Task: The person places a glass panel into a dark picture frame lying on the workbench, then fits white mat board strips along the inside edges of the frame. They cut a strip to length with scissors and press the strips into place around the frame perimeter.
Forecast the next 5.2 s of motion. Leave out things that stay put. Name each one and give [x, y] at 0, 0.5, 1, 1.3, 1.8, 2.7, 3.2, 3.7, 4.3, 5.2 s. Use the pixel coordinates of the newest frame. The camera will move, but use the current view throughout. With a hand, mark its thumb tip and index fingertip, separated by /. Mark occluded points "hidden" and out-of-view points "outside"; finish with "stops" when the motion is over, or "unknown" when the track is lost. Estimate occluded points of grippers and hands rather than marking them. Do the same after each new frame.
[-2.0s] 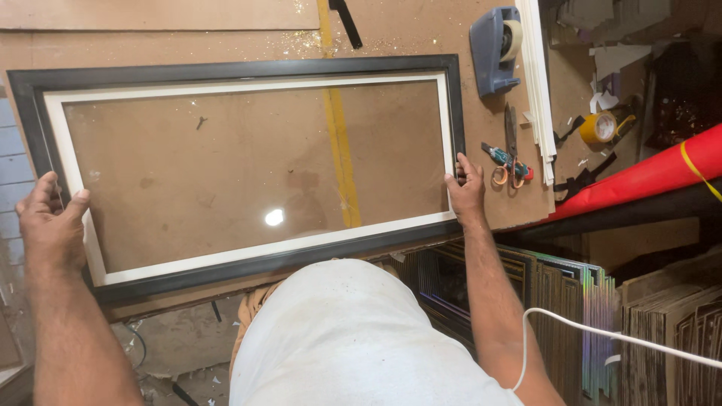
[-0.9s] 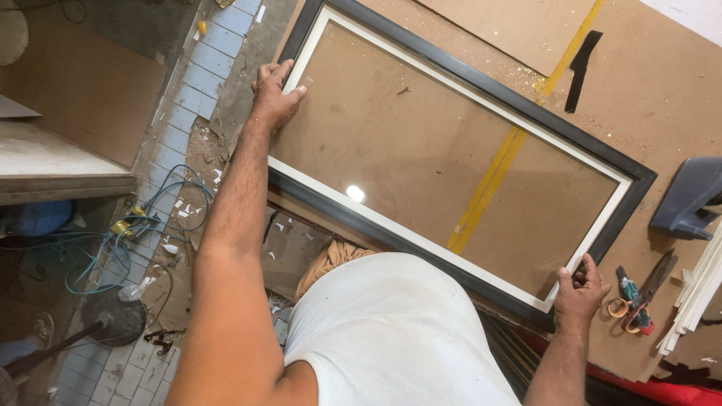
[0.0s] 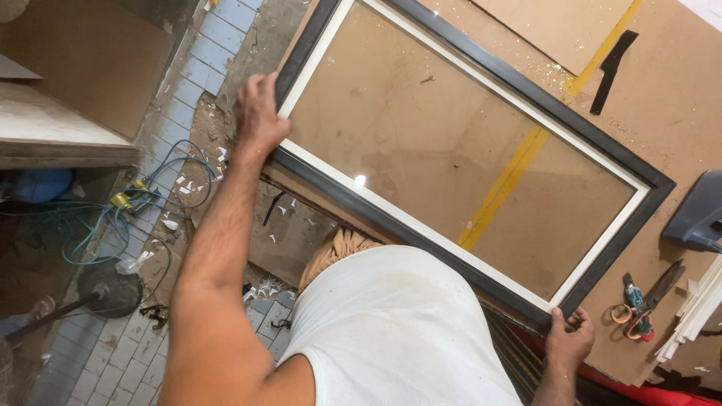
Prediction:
white mat board strip: hidden hidden hidden hidden hidden hidden hidden hidden outside [420, 231]
right hand: [555, 298]/[578, 300] [556, 301]/[581, 298] [558, 302]/[576, 298] [552, 301]/[568, 304] [531, 318]/[562, 305] [569, 316]/[585, 318] [570, 329]/[583, 331] [707, 343]/outside outside [556, 313]/[564, 311]

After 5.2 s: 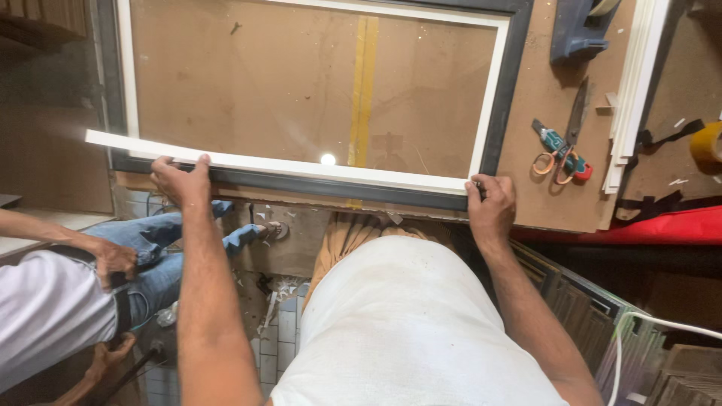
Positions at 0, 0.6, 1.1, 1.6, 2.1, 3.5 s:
white mat board strip: [280, 167] [306, 172] [299, 174] [311, 172] stops
white mat board strip: hidden hidden hidden hidden [680, 43] outside
left hand: [204, 148]/[159, 151] [177, 170]/[132, 147] [146, 177]/[123, 150] unknown
right hand: [470, 185]/[477, 179] [450, 211]/[474, 195] [465, 214]/[489, 194] [667, 233]/[720, 253] [626, 142]/[636, 151] [518, 49]/[524, 41]

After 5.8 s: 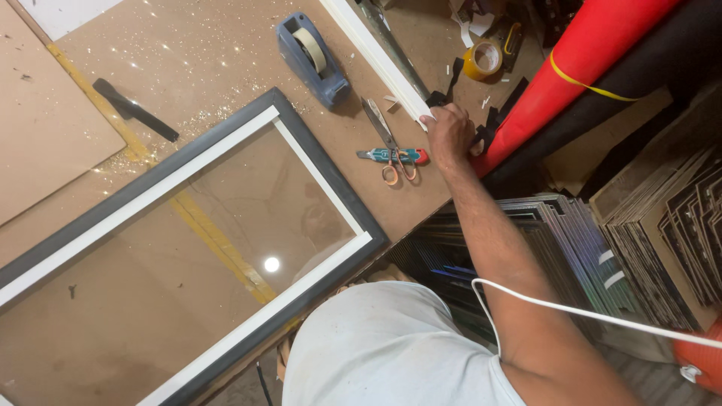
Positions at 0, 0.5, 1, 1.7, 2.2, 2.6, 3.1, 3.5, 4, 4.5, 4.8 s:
white mat board strip: [381, 62] [325, 122] [311, 111] [142, 269] [123, 377] [141, 341] [143, 322] [144, 294] [224, 291] [369, 271] [364, 293]
right hand: [422, 115]/[431, 113] [443, 187]/[443, 177] [510, 123]/[502, 110] [285, 294]/[266, 283] [314, 337]/[282, 328] [325, 321]/[300, 308] [329, 320]/[311, 314] [334, 295]/[322, 286] [341, 268]/[332, 254] [375, 276]/[371, 258] [377, 243]/[375, 263]

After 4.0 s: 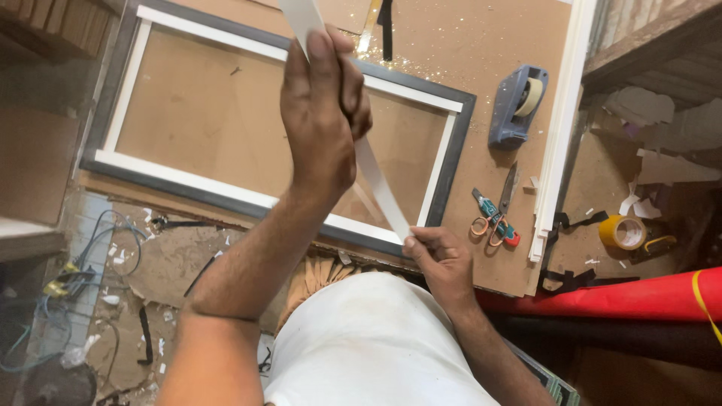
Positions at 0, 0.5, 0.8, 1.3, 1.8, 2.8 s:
white mat board strip: [367, 158] [447, 255] [411, 272] [413, 249] [469, 227] [515, 226]
copper-handled scissors: [500, 212] [500, 212] [500, 212] [498, 217] [528, 273] [478, 267]
left hand: [328, 57]/[357, 65] [440, 264]/[424, 263] [405, 275]/[384, 278] [417, 254]/[393, 261] [482, 233]/[468, 232] [515, 223]/[507, 226]
right hand: [412, 242]/[415, 227] [450, 261]/[457, 250] [454, 253]/[434, 265] [484, 234]/[495, 238] [485, 307]/[485, 300] [452, 287]/[471, 308]

